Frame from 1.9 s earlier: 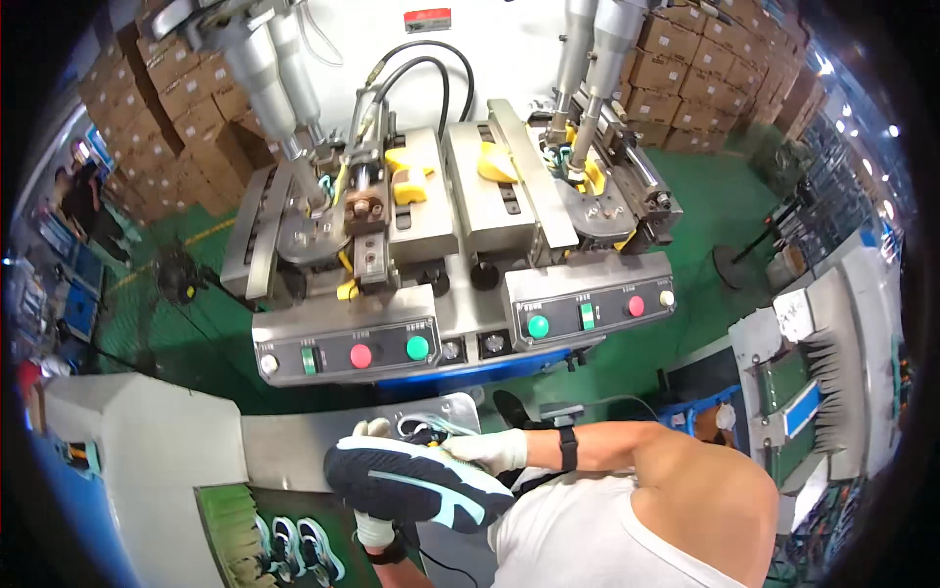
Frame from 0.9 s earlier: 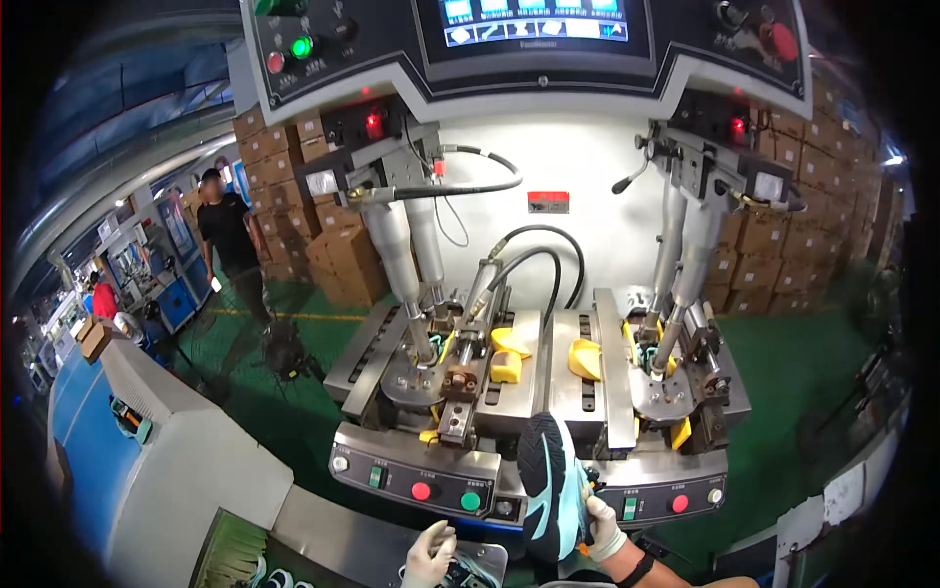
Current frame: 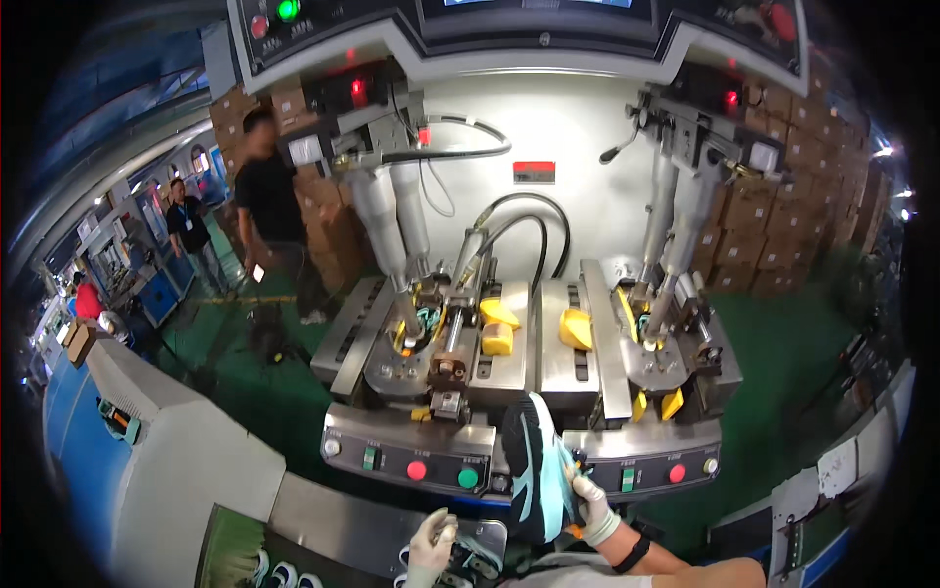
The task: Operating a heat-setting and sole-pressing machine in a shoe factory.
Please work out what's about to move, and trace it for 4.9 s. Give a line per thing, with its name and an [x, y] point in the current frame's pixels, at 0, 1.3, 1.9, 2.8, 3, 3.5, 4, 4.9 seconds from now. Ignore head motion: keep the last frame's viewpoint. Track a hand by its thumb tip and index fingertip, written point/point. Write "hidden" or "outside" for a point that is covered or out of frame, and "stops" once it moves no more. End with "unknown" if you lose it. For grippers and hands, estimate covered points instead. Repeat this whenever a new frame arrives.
black and mint sneaker: [538, 467] [571, 449] [460, 382] [442, 337] [424, 326] stops
black and mint sneaker: [426, 320] [428, 345] [380, 407] outside outside outside outside [833, 527]
left hand: [452, 524]/[446, 510] [430, 355]/[411, 335] [373, 431]/[351, 414] outside outside outside outside [822, 538]/[836, 509]
right hand: [574, 478]/[551, 471] [591, 496]/[586, 459] [478, 389]/[470, 377] [422, 331]/[423, 335] [422, 439]/[422, 406] outside/[435, 564] outside/[464, 572] unknown

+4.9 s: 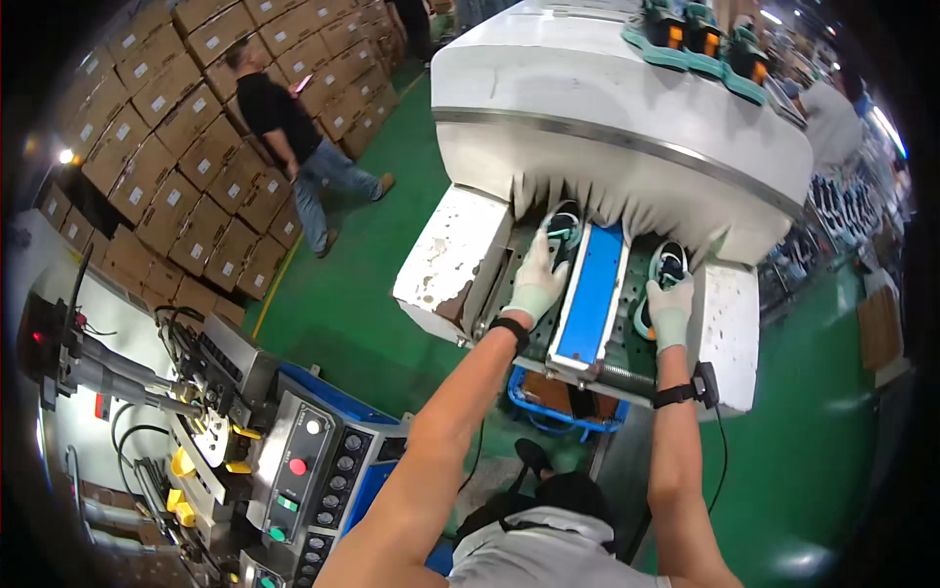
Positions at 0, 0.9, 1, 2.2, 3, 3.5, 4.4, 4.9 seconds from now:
black and mint sneaker: [560, 240] hidden hidden [568, 198] stops
black and mint sneaker: [664, 287] hidden hidden [664, 235] stops
black and mint sneaker: outside outside outside [304, 469] [257, 412] [221, 387] [225, 361] [225, 361]
black and mint sneaker: [209, 392] [209, 392] [209, 392] [209, 392] [219, 430] outside outside outside
left hand: [559, 263]/[534, 228] outside outside [229, 487]/[212, 473] [219, 447]/[222, 446] outside outside outside
right hand: [650, 281]/[677, 267] [401, 536]/[395, 524] [403, 540]/[397, 530] [281, 487]/[284, 481] [254, 413]/[258, 398] [231, 389]/[241, 381] [358, 576]/[329, 560] [359, 582]/[349, 569]

